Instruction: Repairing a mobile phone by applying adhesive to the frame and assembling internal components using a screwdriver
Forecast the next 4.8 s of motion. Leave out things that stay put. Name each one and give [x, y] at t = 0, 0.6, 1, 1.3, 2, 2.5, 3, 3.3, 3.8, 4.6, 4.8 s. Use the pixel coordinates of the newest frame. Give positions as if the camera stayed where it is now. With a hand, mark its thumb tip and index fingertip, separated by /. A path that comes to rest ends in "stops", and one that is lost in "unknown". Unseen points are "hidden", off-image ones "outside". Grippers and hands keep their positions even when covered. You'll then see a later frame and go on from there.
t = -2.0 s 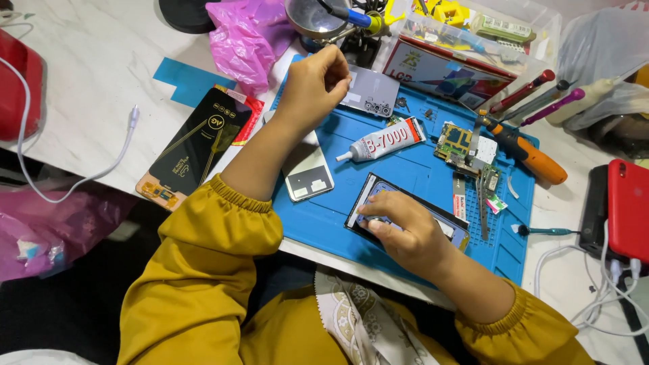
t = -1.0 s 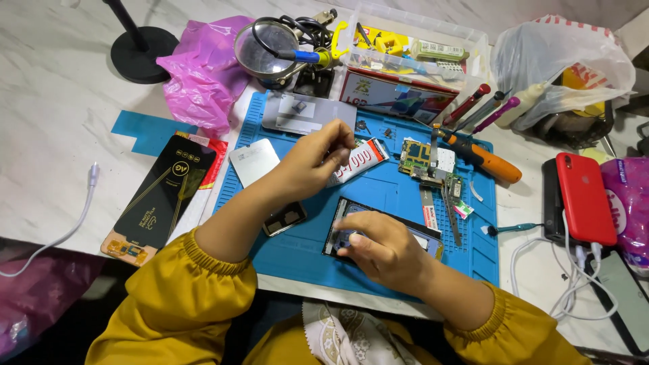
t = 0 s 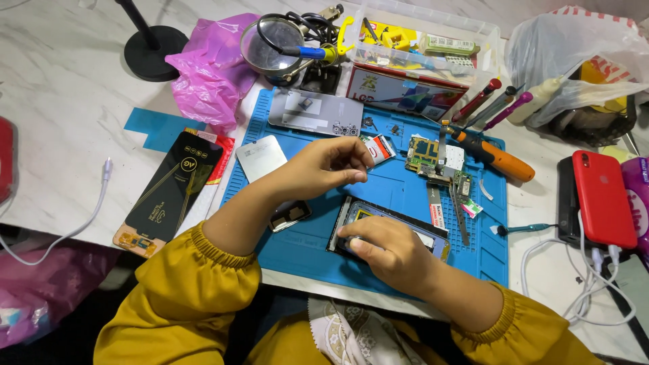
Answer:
silver precision screwdriver: [351, 243] [431, 213] [432, 211] [434, 210] [423, 206] [433, 205] [435, 215] [437, 215] [442, 218] [447, 212] [444, 209]
left hand: [365, 175]/[370, 168] [378, 181]/[377, 176] [381, 186]/[379, 178] [380, 186]/[380, 179] [360, 179]/[363, 179] [374, 220]/[371, 218] [383, 198]/[382, 200] [389, 200]/[385, 189] [389, 203]/[390, 196] [390, 211]/[387, 195] [390, 212]/[390, 197]
right hand: [346, 240]/[342, 229] [408, 208]/[469, 238] [413, 207]/[470, 232] [411, 206]/[469, 229] [407, 216]/[450, 204] [416, 214]/[466, 209] [417, 218]/[471, 226] [419, 215]/[475, 226] [423, 217]/[485, 232] [422, 215]/[491, 221] [421, 214]/[490, 215]

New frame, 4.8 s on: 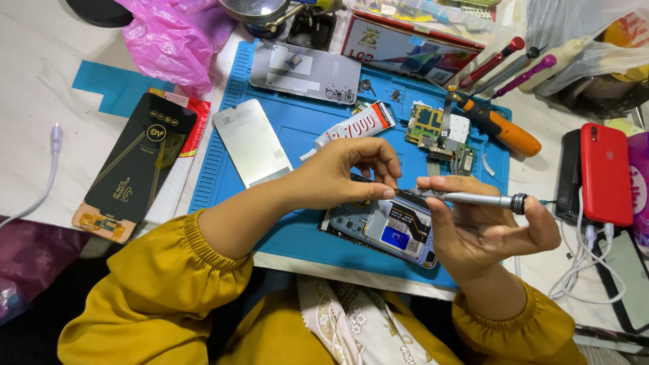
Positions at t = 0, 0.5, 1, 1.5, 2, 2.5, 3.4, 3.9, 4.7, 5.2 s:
silver precision screwdriver: [462, 198] [430, 195] [376, 210] [366, 219] [367, 249] [377, 237] [370, 226] [373, 233] [379, 232] [375, 240]
left hand: [394, 195]/[395, 178] [358, 111]/[360, 108] [317, 67]/[321, 72] [311, 61]/[313, 67] [287, 66]/[290, 64] [261, 74]/[281, 60] [288, 67]/[287, 63] [282, 66]/[290, 58] [284, 65]/[282, 63] [295, 77]/[293, 73]
right hand: [431, 199]/[523, 211] [410, 204]/[479, 197] [366, 227]/[398, 207] [371, 221]/[378, 222] [352, 251]/[357, 235] [364, 236]/[383, 239] [367, 228]/[385, 227] [367, 233]/[388, 239] [375, 235]/[400, 236] [358, 241]/[383, 248]

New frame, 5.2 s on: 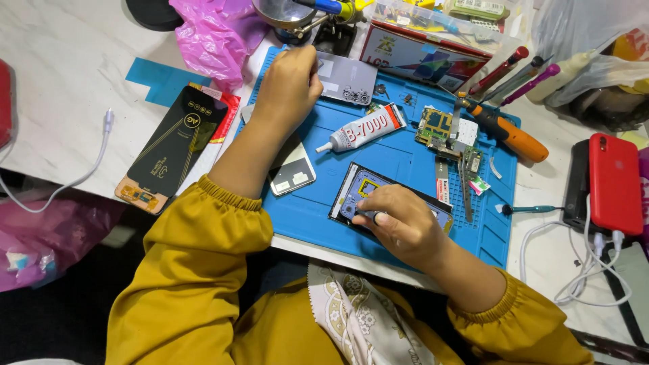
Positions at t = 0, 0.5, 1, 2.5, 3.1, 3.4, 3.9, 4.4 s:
silver precision screwdriver: [370, 215] [372, 200] [440, 179] [399, 195] [360, 203] [352, 203] [344, 214] [346, 217]
left hand: [310, 77]/[308, 72] [362, 114]/[358, 118] [378, 173]/[376, 169] [370, 119]/[371, 115] [362, 102]/[358, 104] [355, 93]/[353, 97] [310, 56]/[307, 57] [278, 67]/[286, 58]
right hand: [356, 219]/[376, 217] [358, 209]/[382, 194] [432, 183]/[492, 193] [388, 207]/[432, 194] [356, 218]/[374, 198] [354, 214]/[361, 200] [354, 219]/[352, 216] [345, 220]/[354, 216]

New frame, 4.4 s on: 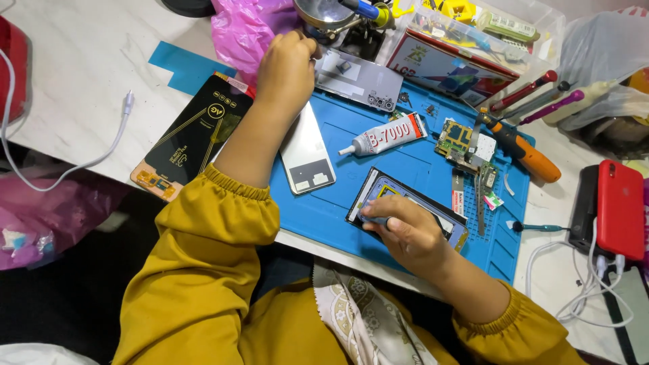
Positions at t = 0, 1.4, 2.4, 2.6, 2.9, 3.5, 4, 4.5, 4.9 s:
silver precision screwdriver: [377, 220] [378, 232] [375, 234] [381, 226] [380, 229] [376, 224] [369, 239] [376, 234] [378, 233]
opened blue phone body: [410, 216] [421, 226] [421, 224] [422, 223] [417, 219] [411, 214] [413, 219] stops
left hand: [308, 63]/[316, 55] [324, 62]/[329, 64] [316, 61]/[325, 50] [327, 63]/[329, 57] [345, 73]/[348, 74] [358, 90]/[364, 87] [356, 95]/[376, 90] [376, 109]/[382, 109] [379, 116]/[388, 114]
right hand: [371, 222]/[393, 220] [363, 240]/[383, 235] [379, 233]/[383, 235] [367, 235]/[391, 224] [360, 237]/[390, 230] [379, 227]/[389, 222] [371, 245]/[350, 233] [378, 237]/[367, 228] [386, 236]/[369, 226]

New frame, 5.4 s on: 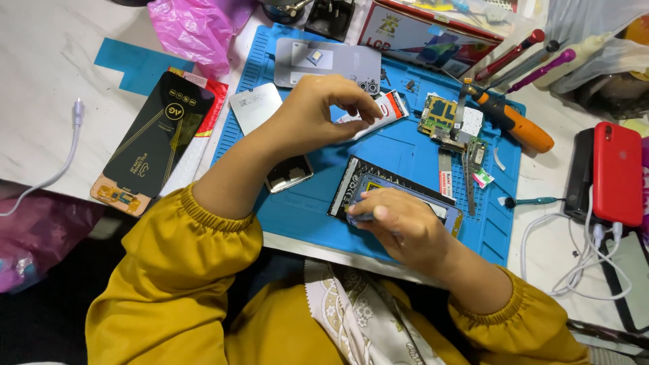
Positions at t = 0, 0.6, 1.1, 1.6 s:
silver precision screwdriver: [364, 216] [466, 186] [467, 181] [466, 179]
left hand: [369, 126]/[377, 119] [401, 163]/[411, 157] [399, 161]/[408, 152] [400, 161]/[410, 152]
right hand: [355, 223]/[371, 210] [443, 183]/[522, 206] [445, 179]/[522, 200] [441, 178]/[521, 195]

